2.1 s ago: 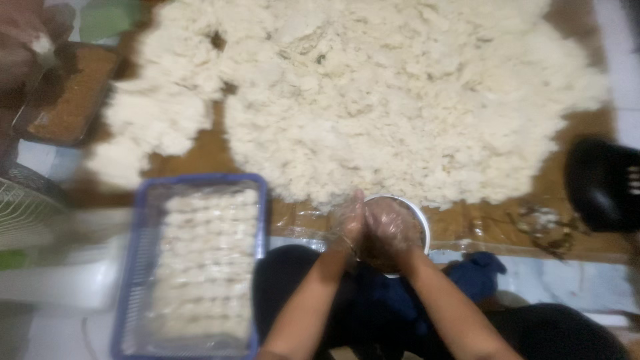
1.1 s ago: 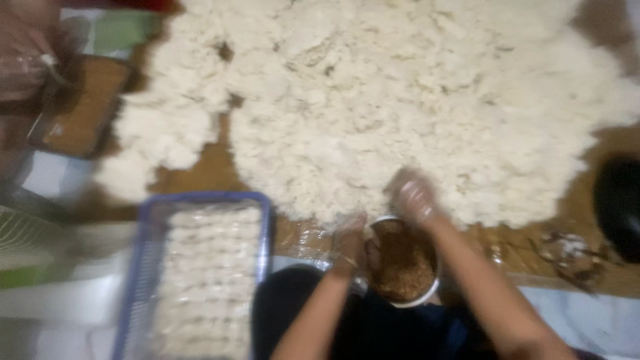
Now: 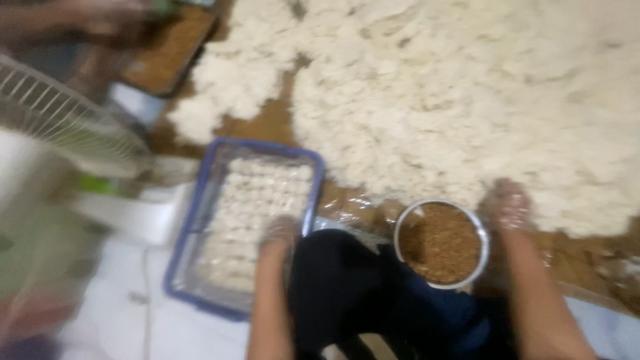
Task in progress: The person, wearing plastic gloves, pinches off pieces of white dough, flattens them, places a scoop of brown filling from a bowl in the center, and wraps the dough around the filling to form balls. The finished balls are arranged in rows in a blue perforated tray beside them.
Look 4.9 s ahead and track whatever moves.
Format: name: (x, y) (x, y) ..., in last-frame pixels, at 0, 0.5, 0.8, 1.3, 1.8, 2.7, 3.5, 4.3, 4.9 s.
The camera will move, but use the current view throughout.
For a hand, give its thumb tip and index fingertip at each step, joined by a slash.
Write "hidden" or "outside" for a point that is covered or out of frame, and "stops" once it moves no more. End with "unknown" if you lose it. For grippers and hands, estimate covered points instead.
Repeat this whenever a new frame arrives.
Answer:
white dough ball: (505, 190) (463, 204) (407, 210) (414, 206) (400, 198) (405, 199) (411, 218) (416, 214) (415, 207)
left hand: (297, 222)/(290, 228) (420, 191)/(424, 192) (406, 189)/(426, 196) (418, 201)/(412, 191) (395, 196)/(403, 187) (404, 188)/(410, 182) (414, 201)/(422, 199) (409, 195)/(418, 200) (412, 193)/(418, 201)
right hand: (495, 196)/(495, 188) (456, 208)/(453, 201) (407, 218)/(408, 206) (409, 243)/(417, 222) (437, 189)/(435, 186) (431, 192)/(427, 195) (422, 216)/(418, 207) (429, 217)/(423, 204) (423, 201)/(421, 195)

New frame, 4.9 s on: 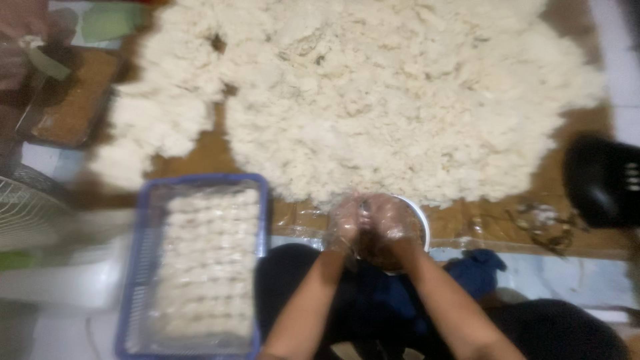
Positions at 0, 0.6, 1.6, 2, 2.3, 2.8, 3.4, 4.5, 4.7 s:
white dough ball: (365, 208) (355, 213) (232, 290) hidden hidden hidden hidden hidden hidden
white dough ball: hidden hidden hidden hidden (419, 186) (424, 185) (361, 203) (365, 210) (370, 207)
left hand: (360, 196)/(367, 202) (358, 213)/(363, 207) (243, 275)/(239, 279) (253, 235)/(240, 231) (359, 187)/(361, 184) (366, 190)/(369, 194) (348, 187)/(357, 193) (366, 202)/(368, 194) (364, 196)/(368, 188)
right hand: (369, 201)/(367, 195) (359, 214)/(353, 209) (435, 196)/(434, 183) (428, 187)/(434, 179) (411, 196)/(406, 187) (412, 191)/(415, 184) (371, 210)/(369, 204) (372, 204)/(371, 203) (392, 211)/(386, 202)

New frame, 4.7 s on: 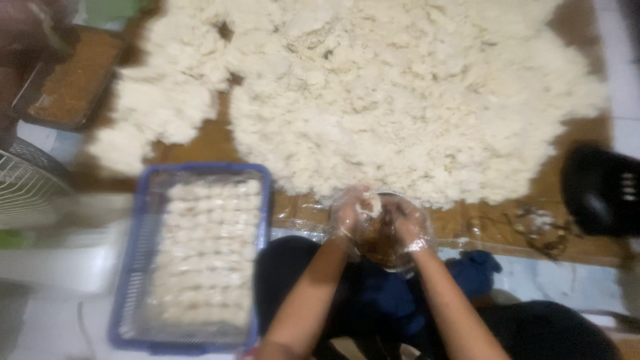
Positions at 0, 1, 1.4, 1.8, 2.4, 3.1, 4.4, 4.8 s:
white dough ball: (369, 205) (372, 215) (366, 213) (368, 192) (357, 217) (360, 215) (374, 213) (279, 201)
left hand: (364, 193)/(368, 186) (369, 205)/(367, 200) (365, 198)/(362, 195) (360, 194)/(359, 203) (358, 195)/(355, 185) (357, 192)/(367, 197) (383, 216)/(382, 211) (290, 209)/(282, 189)
right hand: (391, 209)/(386, 201) (379, 211)/(372, 201) (364, 212)/(359, 201) (375, 188)/(371, 192) (364, 220)/(366, 216) (362, 210)/(355, 205) (447, 194)/(455, 196) (447, 208)/(462, 209)

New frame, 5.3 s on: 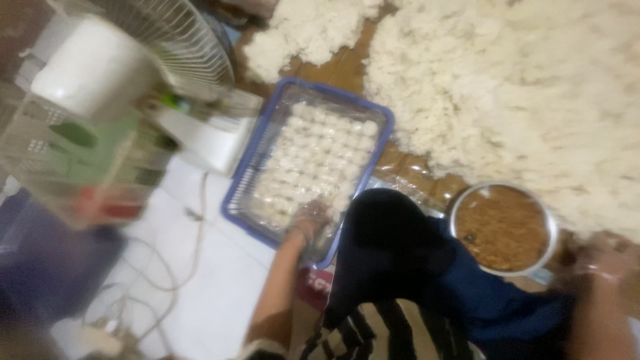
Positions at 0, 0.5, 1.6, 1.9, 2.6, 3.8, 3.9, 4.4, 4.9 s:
white dough ball: (316, 212) (307, 232) hidden hidden hidden hidden hidden hidden hidden
white dough ball: hidden hidden hidden hidden hidden hidden (588, 224) (465, 186) (465, 176)
left hand: (333, 215)/(327, 207) (316, 242)/(313, 223) (314, 195)/(311, 189) (284, 202)/(276, 199) (337, 165)/(327, 156) (454, 138)/(456, 139) (460, 141)/(464, 142) (470, 158)/(483, 177) (467, 166)/(460, 152)
right hand: (575, 227)/(597, 233) (569, 228)/(576, 226) (330, 189)/(331, 180) (332, 195)/(335, 185) (330, 188)/(332, 176) (571, 208)/(580, 205) (579, 206)/(587, 203) (474, 188)/(479, 172) (462, 221)/(463, 224)

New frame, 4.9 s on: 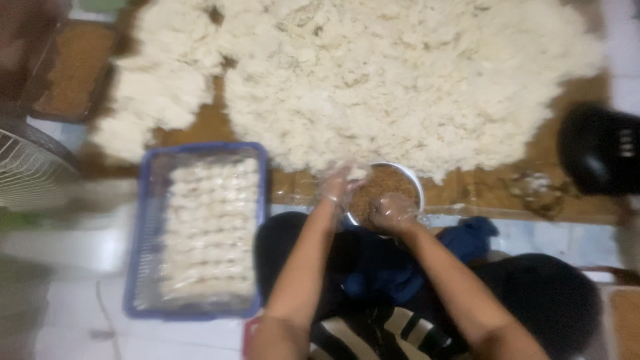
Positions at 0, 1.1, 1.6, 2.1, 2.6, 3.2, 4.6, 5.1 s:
white dough ball: (356, 174) (357, 179) (368, 190) (374, 188) (365, 193) (373, 178) (377, 191) (221, 215)
left hand: (353, 165)/(344, 157) (360, 172)/(357, 161) (367, 178)/(371, 175) (367, 180)/(370, 174) (353, 176)/(374, 185) (364, 173)/(378, 180) (391, 191)/(391, 187) (235, 207)/(225, 199)
right hand: (371, 212)/(373, 213) (443, 187)/(443, 184) (381, 189)/(381, 186) (391, 186)/(382, 180) (363, 200)/(359, 188) (370, 185)/(367, 170) (429, 171)/(431, 170) (448, 177)/(453, 175)

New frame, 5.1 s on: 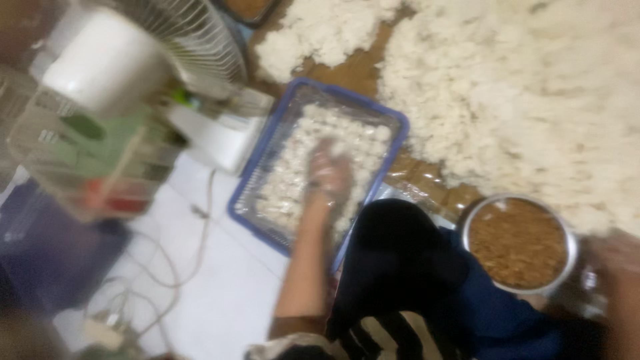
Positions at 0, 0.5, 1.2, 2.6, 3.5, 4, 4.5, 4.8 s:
white dough ball: (325, 162) (324, 228) hidden hidden hidden hidden hidden hidden
white dough ball: hidden hidden (592, 264) (487, 209) (489, 208) (477, 209) (479, 196) (473, 204)
left hand: (341, 161)/(334, 149) (333, 239)/(332, 223) (417, 175)/(402, 148) (490, 190)/(484, 199) (485, 183)/(494, 194) (483, 179)/(465, 191) (476, 177)/(472, 181) (482, 183)/(483, 182)
right hand: (590, 242)/(598, 243) (600, 255)/(611, 255) (566, 257)/(569, 250) (502, 213)/(504, 206) (492, 213)/(500, 202) (485, 201)/(486, 198) (491, 200)/(488, 187) (479, 209)/(481, 189)

